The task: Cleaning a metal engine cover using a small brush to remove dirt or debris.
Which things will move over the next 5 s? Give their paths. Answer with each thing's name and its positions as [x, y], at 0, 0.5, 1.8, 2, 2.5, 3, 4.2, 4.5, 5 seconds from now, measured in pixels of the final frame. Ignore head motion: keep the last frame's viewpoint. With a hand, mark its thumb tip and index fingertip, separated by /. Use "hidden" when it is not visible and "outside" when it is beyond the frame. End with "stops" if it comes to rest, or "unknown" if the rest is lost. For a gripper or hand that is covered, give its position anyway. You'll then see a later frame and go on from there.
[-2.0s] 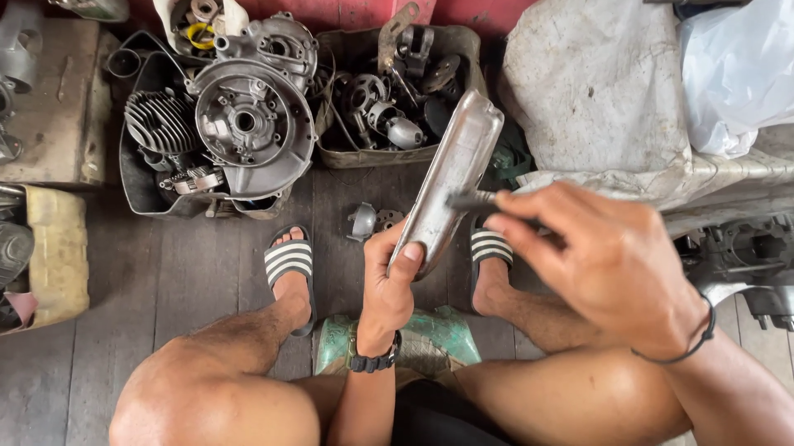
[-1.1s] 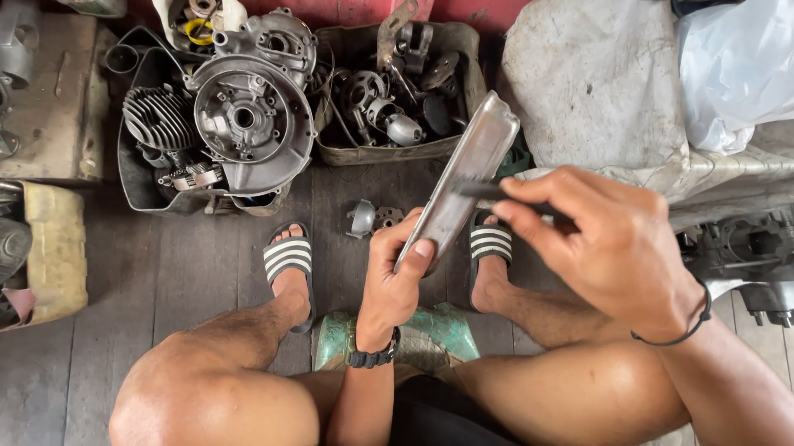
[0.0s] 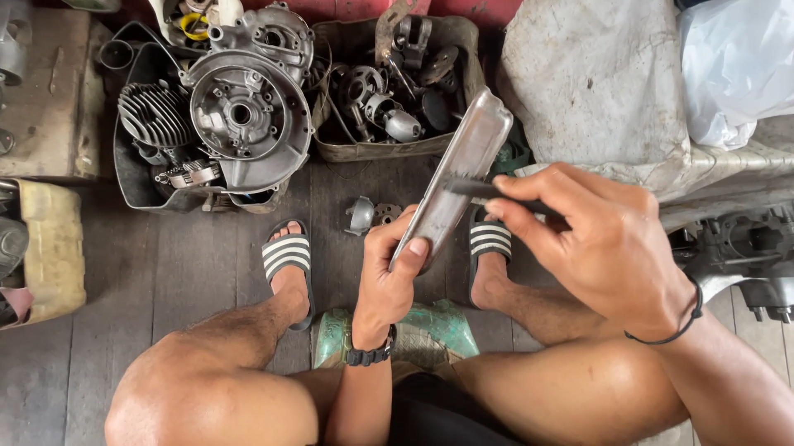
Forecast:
small black brush: [536, 204] [525, 229] [547, 189] [543, 202] [561, 185] [549, 196] [549, 198] [533, 214] [519, 235]
right hand: [495, 210]/[507, 190] [481, 240]/[487, 222] [495, 216]/[497, 194] [485, 230]/[483, 210] [501, 203]/[511, 189] [504, 201]/[517, 183] [508, 205]/[522, 186] [491, 227]/[500, 204] [479, 244]/[481, 222]

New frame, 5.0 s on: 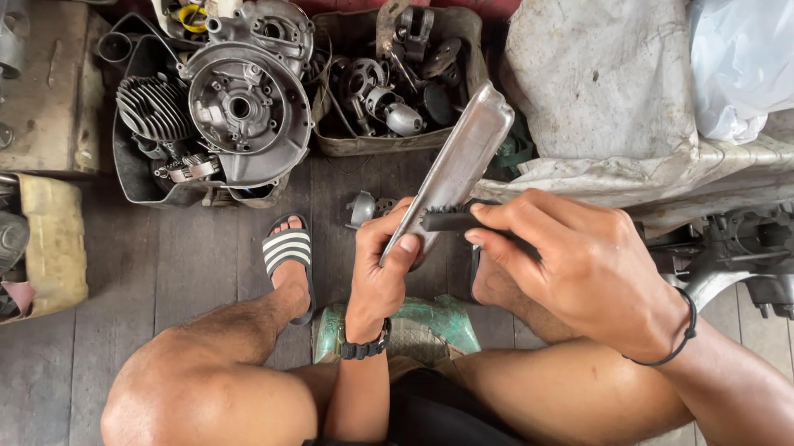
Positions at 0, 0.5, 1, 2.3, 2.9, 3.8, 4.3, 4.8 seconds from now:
long silver metal engine cover: [450, 175] [453, 174] [455, 179] [468, 196] [471, 197] [458, 186] stops
small black brush: [521, 232] [538, 199] [587, 152] [609, 183] [598, 196] [583, 175] [582, 180] [568, 197]
left hand: [412, 233]/[413, 260] [413, 234]/[404, 261] [417, 237]/[413, 260] [432, 256]/[426, 274] [431, 258]/[422, 277] [423, 243]/[408, 269] [424, 238]/[428, 256] [426, 245]/[424, 265]
right hand: [480, 241]/[482, 218] [497, 204]/[507, 185] [499, 201]/[508, 181] [500, 233]/[532, 212] [500, 240]/[529, 222] [491, 218]/[520, 200] [513, 202]/[529, 177] [523, 190]/[532, 172]

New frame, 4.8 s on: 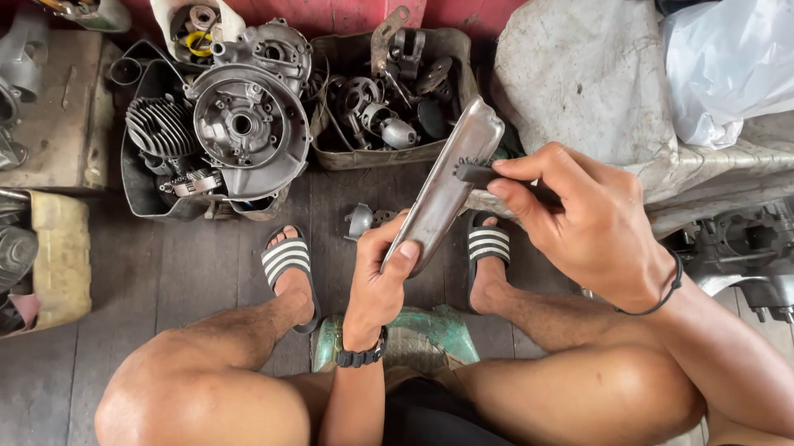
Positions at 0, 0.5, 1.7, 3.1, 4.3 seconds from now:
small black brush: [541, 191] [534, 213] [529, 206] [513, 240] [541, 221]
right hand: [500, 186]/[507, 170] [487, 217]/[497, 199] [483, 213]/[490, 193] [470, 245]/[470, 225] [494, 226]/[505, 204]

